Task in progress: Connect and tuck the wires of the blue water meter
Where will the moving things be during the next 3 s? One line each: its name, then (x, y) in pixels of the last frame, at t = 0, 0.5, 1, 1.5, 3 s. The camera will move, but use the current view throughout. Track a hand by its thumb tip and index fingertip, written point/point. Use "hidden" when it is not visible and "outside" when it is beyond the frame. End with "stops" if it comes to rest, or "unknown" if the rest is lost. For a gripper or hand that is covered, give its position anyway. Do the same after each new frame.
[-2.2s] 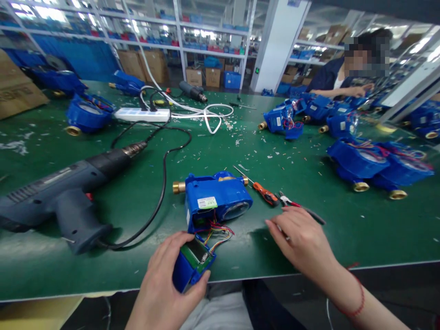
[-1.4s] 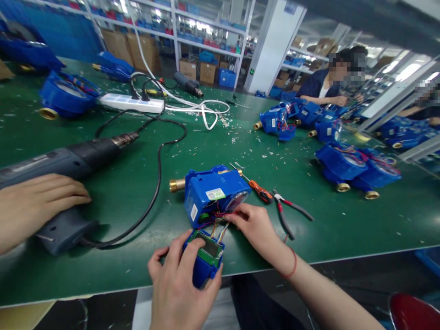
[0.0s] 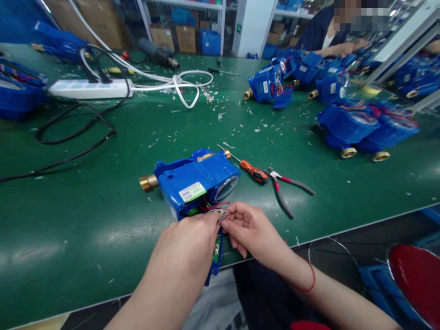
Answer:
blue meter cover with green circuit board: (214, 254) (214, 254) (213, 255) (213, 255) (200, 256)
left hand: (209, 225)/(218, 229) (213, 221)/(216, 234) (213, 220)/(216, 233) (212, 221)/(215, 233) (195, 267)/(186, 242)
right hand: (219, 225)/(221, 222) (220, 223)/(226, 225) (226, 215)/(227, 220) (225, 226)/(226, 229) (207, 219)/(204, 226)

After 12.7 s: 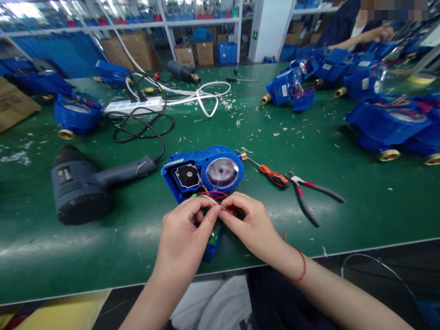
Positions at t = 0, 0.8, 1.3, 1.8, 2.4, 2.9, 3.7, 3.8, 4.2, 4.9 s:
left hand: (216, 206)/(218, 210) (211, 205)/(212, 214) (215, 208)/(216, 217) (203, 212)/(204, 221) (207, 215)/(207, 226) (201, 215)/(202, 227) (210, 218)/(209, 230) (208, 217)/(210, 225) (213, 222)/(215, 229) (208, 224)/(203, 236)
right hand: (219, 212)/(221, 217) (215, 213)/(214, 220) (212, 206)/(214, 211) (224, 197)/(226, 197) (218, 198)/(223, 204) (212, 208)/(214, 208) (208, 210)/(214, 219) (206, 215)/(209, 217) (203, 215)/(207, 217) (224, 188)/(226, 196)

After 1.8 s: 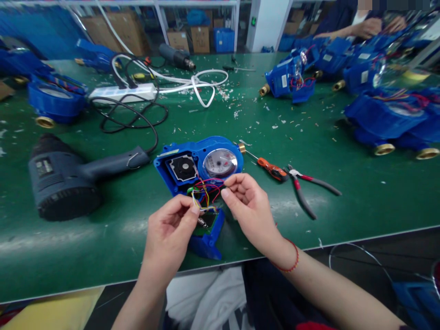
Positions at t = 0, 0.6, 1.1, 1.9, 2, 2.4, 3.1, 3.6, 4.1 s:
blue meter cover with green circuit board: (207, 233) (211, 232) (209, 233) (211, 236) (211, 237) (212, 238) (216, 231) (215, 233) (218, 230)
bundle of thin multicolored wires: (207, 196) (209, 197) (207, 197) (209, 196) (209, 196) (209, 195) (212, 197) (215, 195) (218, 193)
left hand: (200, 206)/(201, 215) (204, 210)/(205, 221) (198, 209)/(199, 221) (207, 212)/(206, 224) (206, 211)/(207, 220) (210, 216)/(213, 223) (206, 218)/(201, 231) (216, 211)/(220, 198) (218, 203)/(216, 207)
right hand: (222, 190)/(224, 190) (216, 191)/(221, 198) (209, 201)/(212, 201) (206, 204)/(211, 213) (204, 209)/(206, 211) (201, 209)/(205, 211) (222, 181)/(224, 190) (215, 217)/(218, 209) (224, 217)/(223, 208)

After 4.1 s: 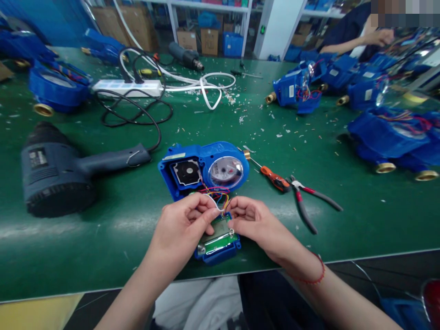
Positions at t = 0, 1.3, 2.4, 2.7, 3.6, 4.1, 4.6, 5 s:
blue meter cover with green circuit board: (217, 240) (222, 255) (233, 258) stops
bundle of thin multicolored wires: (219, 200) (218, 205) (226, 214) (228, 214) (227, 214) (230, 215) stops
left hand: (219, 211)/(217, 215) (222, 211)/(214, 218) (234, 230)/(229, 228) (235, 225)/(234, 233) (233, 227)/(230, 232) (229, 219)/(229, 235) stops
right hand: (224, 226)/(223, 216) (214, 220)/(223, 226) (230, 222)/(233, 225) (235, 220)/(236, 226) (235, 216)/(234, 221) (234, 225)/(237, 231) (236, 223)/(237, 229) (234, 222)/(238, 227)

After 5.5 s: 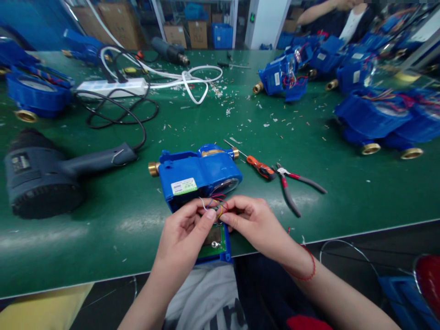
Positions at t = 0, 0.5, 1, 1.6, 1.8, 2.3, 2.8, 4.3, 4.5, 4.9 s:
bundle of thin multicolored wires: (215, 205) (210, 207) (205, 210) (207, 211) (208, 212) (213, 211) (215, 207) (217, 208) stops
left hand: (217, 210)/(218, 205) (217, 212)/(215, 206) (214, 206)/(204, 214) (210, 205)/(205, 217) (211, 208)/(207, 217) (212, 206)/(212, 213) (227, 217)/(212, 216) (225, 217)/(221, 220) (225, 217)/(222, 220) (227, 220)/(226, 222)
right hand: (218, 215)/(216, 218) (215, 215)/(212, 222) (215, 211)/(214, 219) (215, 212)/(217, 217) (221, 205)/(223, 211) (227, 198)/(226, 207) (227, 206)/(227, 210) (223, 216)/(226, 222) (226, 215)/(230, 221) (224, 216)/(229, 219)

